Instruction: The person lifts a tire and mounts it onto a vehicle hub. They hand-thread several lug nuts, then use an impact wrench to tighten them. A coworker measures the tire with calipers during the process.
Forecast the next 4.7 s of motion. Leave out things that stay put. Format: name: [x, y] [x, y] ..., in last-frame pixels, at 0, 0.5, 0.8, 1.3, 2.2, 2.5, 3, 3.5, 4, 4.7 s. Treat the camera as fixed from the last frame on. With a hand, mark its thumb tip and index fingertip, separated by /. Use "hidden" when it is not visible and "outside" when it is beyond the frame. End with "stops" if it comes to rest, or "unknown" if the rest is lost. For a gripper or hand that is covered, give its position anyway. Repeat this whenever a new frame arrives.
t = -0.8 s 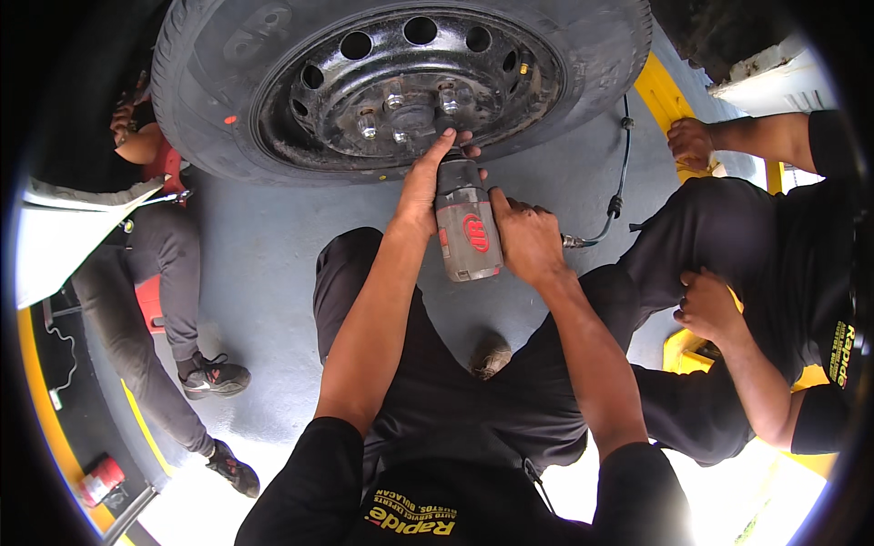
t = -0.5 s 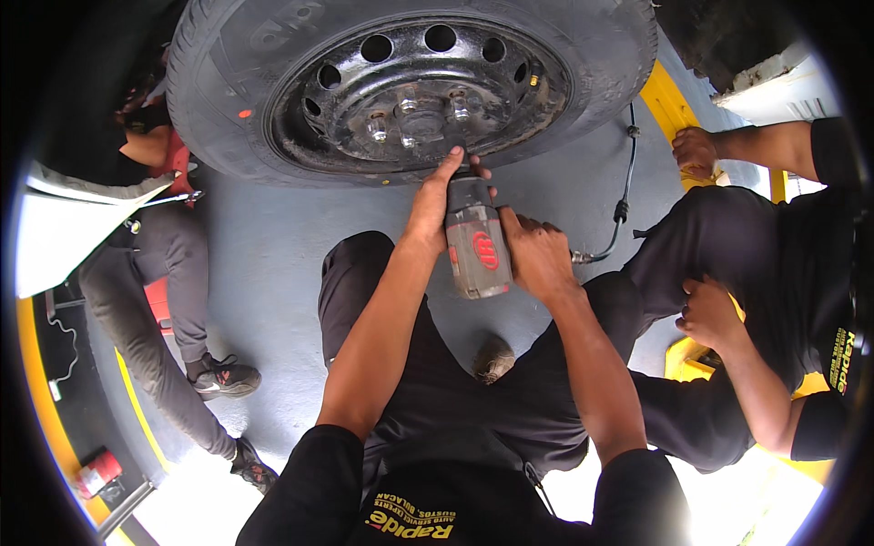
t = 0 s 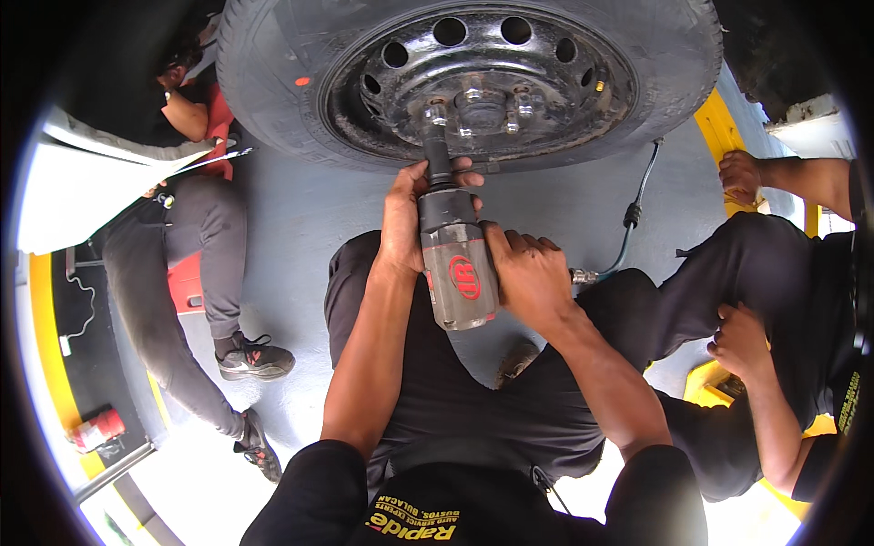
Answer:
gray and red pneumatic impact wrench: [455, 262] [457, 237] [459, 226] [458, 219] [523, 216] [521, 217] [523, 206] stops
left hand: [423, 163]/[468, 164] [445, 138]/[466, 154] [448, 128]/[469, 145] [443, 124]/[471, 142] [513, 124]/[535, 133] [518, 117]/[539, 134] [518, 109]/[538, 125] [523, 120]/[537, 133] [506, 112]/[541, 128] [516, 113]/[540, 128]
right hand: [502, 272]/[493, 234] [502, 254]/[494, 217] [507, 242]/[501, 215] [508, 235]/[498, 207] [557, 241]/[558, 201] [559, 236]/[560, 208] [565, 227]/[564, 201] stops

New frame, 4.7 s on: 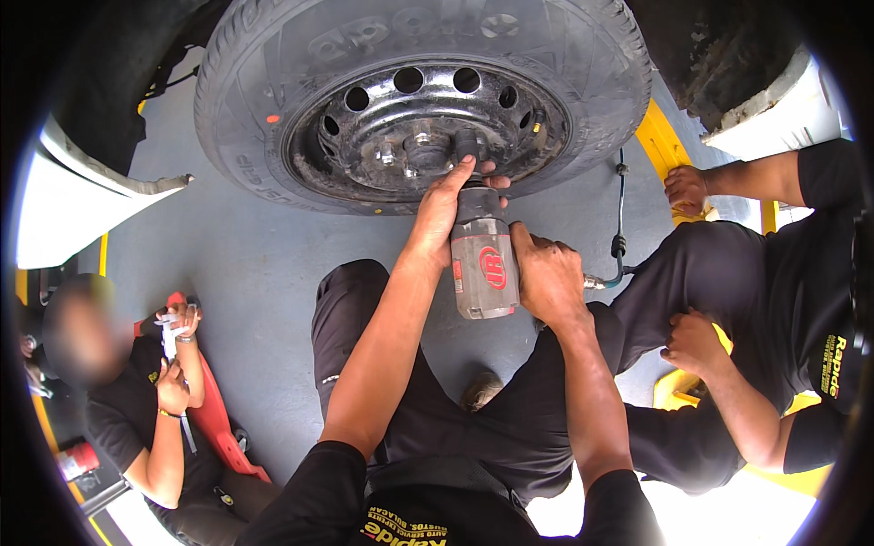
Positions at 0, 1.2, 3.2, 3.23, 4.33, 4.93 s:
gray and red pneumatic impact wrench: [482, 255] [484, 257] [496, 286] [497, 289] [420, 258] [429, 264]
left hand: [469, 155]/[492, 168] [474, 162]/[492, 170] [471, 188]/[498, 197] [466, 193]/[484, 199] [439, 280]/[406, 218] [449, 300]/[444, 243]
right hand: [523, 267]/[522, 244] [525, 268]/[523, 245] [531, 293]/[528, 261] [528, 298]/[524, 264] [428, 276]/[432, 256] [441, 281]/[446, 257]

